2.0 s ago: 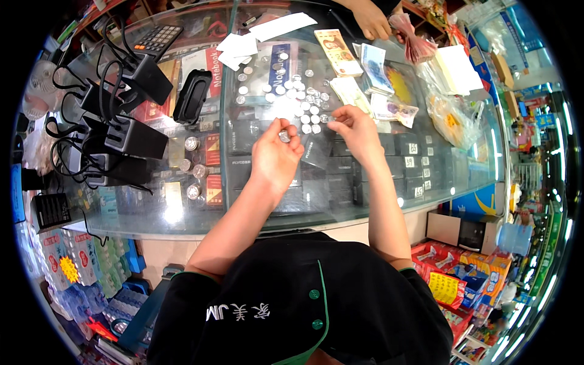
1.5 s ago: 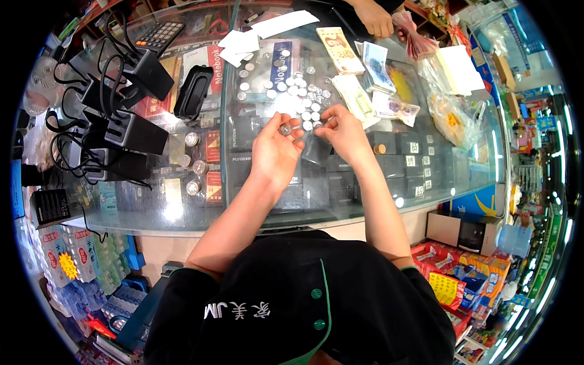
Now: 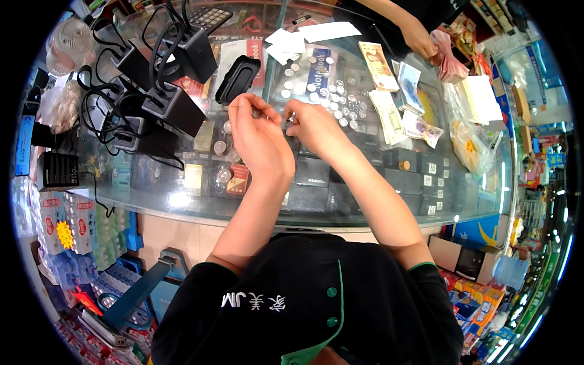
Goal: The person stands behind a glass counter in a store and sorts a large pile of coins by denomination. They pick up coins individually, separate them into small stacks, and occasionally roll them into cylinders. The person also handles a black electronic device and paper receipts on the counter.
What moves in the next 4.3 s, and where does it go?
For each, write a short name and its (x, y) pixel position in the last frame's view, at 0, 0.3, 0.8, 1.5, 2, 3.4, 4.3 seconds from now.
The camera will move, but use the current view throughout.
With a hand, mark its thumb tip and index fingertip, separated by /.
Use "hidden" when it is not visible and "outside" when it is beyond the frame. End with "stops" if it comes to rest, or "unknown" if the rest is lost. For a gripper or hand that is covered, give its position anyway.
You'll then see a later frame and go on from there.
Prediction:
small stack of silver coins: (258, 113) (271, 113) (322, 136) (318, 129) (326, 129) (319, 123) (258, 119)
left hand: (240, 101)/(251, 99) (257, 98)/(268, 95) (309, 118)/(318, 120) (302, 115)/(322, 110) (313, 114)/(332, 112) (304, 104)/(329, 104) (281, 162)/(298, 155)
right hand: (293, 131)/(291, 118) (309, 128)/(319, 121) (351, 128)/(360, 123) (330, 130)/(336, 124) (331, 136)/(327, 122) (331, 129)/(322, 117) (269, 118)/(259, 113)

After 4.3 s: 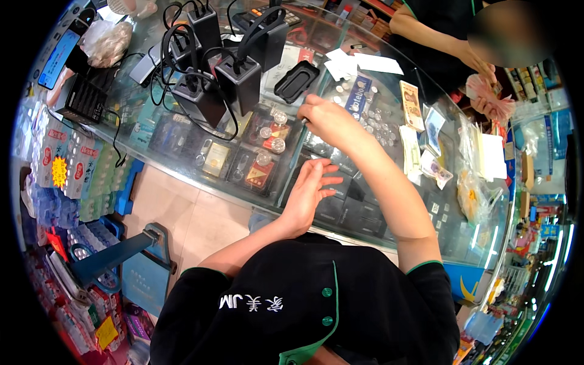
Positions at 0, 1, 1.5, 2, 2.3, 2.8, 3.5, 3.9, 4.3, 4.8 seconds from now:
small stack of silver coins: hidden hidden hidden hidden (365, 136) (356, 126) (368, 144) (362, 150) (356, 157) (352, 157)
left hand: (316, 163)/(330, 163) (367, 122)/(375, 129) (365, 123)/(372, 128) (370, 127)/(376, 133) (363, 122)/(371, 127) (359, 113)/(363, 115) (372, 131)/(378, 132) (370, 162)/(375, 162) (351, 142)/(365, 149) (348, 141)/(358, 146)
right hand: (312, 123)/(304, 116) (381, 144)/(389, 140) (386, 140)/(391, 137) (386, 145)/(390, 142) (378, 144)/(386, 137) (382, 149)/(388, 143) (380, 137)/(384, 133) (391, 129)/(396, 126) (372, 149)/(376, 142) (366, 146)/(373, 142)

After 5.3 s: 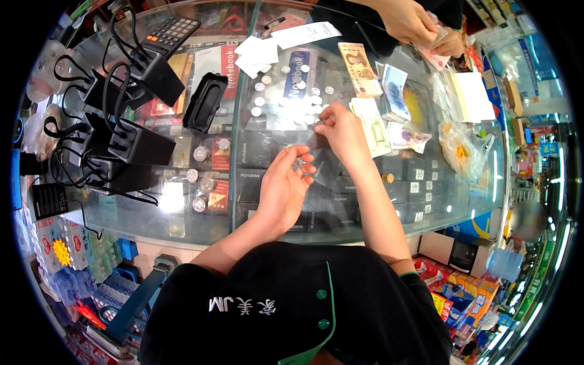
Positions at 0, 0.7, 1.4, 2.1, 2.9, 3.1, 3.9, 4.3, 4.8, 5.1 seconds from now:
small stack of silver coins: (298, 164) (305, 168) (306, 168) (300, 161) (289, 155) (289, 160) (287, 148) (291, 146) (252, 141) (239, 136)
left hand: (292, 150)/(305, 150) (296, 153)/(312, 156) (299, 154)/(315, 155) (292, 146)/(310, 144) (281, 142)/(291, 122) (282, 140)/(298, 120) (269, 132)/(297, 125) (269, 128)/(303, 125) (331, 179)/(338, 171) (328, 173)/(338, 168)
right hand: (318, 129)/(323, 120) (325, 121)/(336, 114) (326, 107)/(331, 102) (336, 112)/(342, 107) (292, 165)/(293, 145) (294, 162)/(293, 147) (298, 154)/(289, 136) (301, 145)/(293, 135) (263, 140)/(254, 133) (253, 139)/(243, 129)

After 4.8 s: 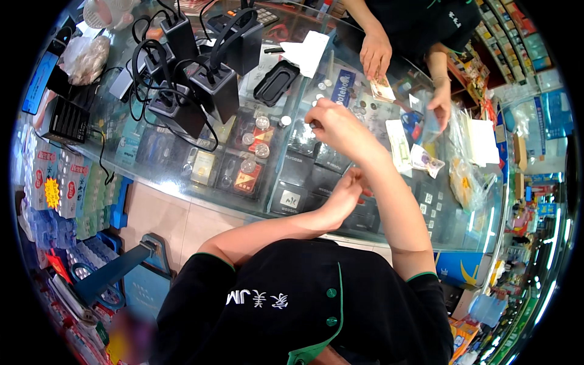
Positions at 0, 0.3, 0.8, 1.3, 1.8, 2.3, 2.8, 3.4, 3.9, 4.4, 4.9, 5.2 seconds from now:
small stack of silver coins: (314, 124) (299, 119) stops
left hand: (364, 178)/(369, 174) (363, 171)/(370, 170) (362, 177)/(366, 173) (350, 157)/(356, 158) (343, 133)/(350, 135) (342, 129)/(348, 126) (346, 130)/(350, 125) (350, 133)/(358, 130) (367, 142)/(370, 135) (361, 140)/(369, 134) (365, 145)/(371, 140) (363, 139)/(369, 134)
right hand: (318, 128)/(311, 120) (305, 128)/(300, 116) (299, 128)/(297, 112) (355, 121)/(360, 116) (361, 134)/(365, 129) (360, 142)/(366, 137) (360, 140)/(364, 135) (367, 130)/(372, 122) (375, 131)/(380, 127) (378, 125)/(379, 121) (370, 125)/(374, 118) (369, 126)/(373, 124)

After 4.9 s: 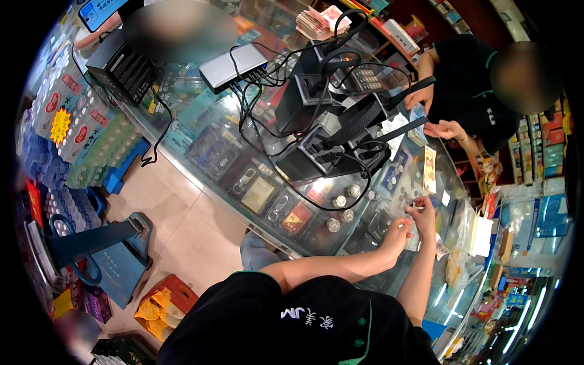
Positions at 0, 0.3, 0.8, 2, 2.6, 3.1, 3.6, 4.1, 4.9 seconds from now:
small stack of silver coins: (401, 226) hidden hidden hidden hidden hidden hidden hidden (393, 208)
left hand: (406, 226)/(411, 223) (407, 221)/(411, 217) (404, 218)/(412, 214) (397, 208)/(400, 203) (399, 205)/(401, 199) (396, 205)/(396, 198) (393, 204)/(395, 198) (392, 200)/(394, 195) (394, 204)/(401, 200)
right hand: (409, 207)/(414, 202) (409, 208)/(412, 207) (409, 211)/(412, 203) (400, 204)/(406, 200) (399, 201)/(403, 194) (401, 198)/(408, 197) (395, 202)/(401, 200) (395, 195)/(401, 191) (404, 195)/(410, 194)

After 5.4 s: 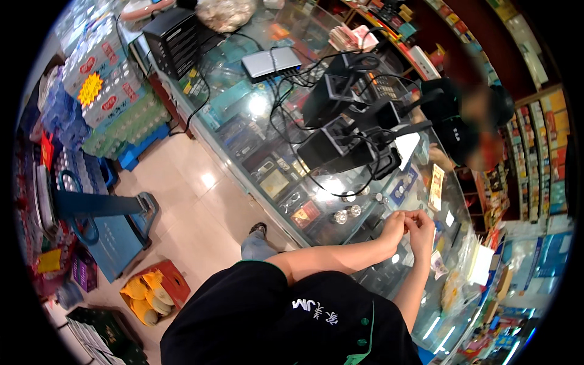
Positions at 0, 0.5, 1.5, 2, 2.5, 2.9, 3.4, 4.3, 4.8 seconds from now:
small stack of silver coins: hidden hidden hidden hidden (423, 236) (421, 232) (396, 209) (384, 202) (384, 202)
left hand: (402, 212)/(412, 215) (411, 216)/(420, 216) (412, 220)/(415, 219) (412, 228)/(415, 224) (415, 231)/(421, 231) (416, 226)/(418, 221) (422, 244)/(429, 242) (420, 259)/(427, 258) (410, 231)/(411, 230)
right hand: (407, 220)/(407, 216) (410, 225)/(411, 215) (411, 232)/(410, 222) (411, 234)/(409, 223) (414, 237)/(417, 227) (418, 239)/(418, 227) (397, 213)/(397, 204) (392, 206)/(398, 198) (415, 209)/(421, 206)

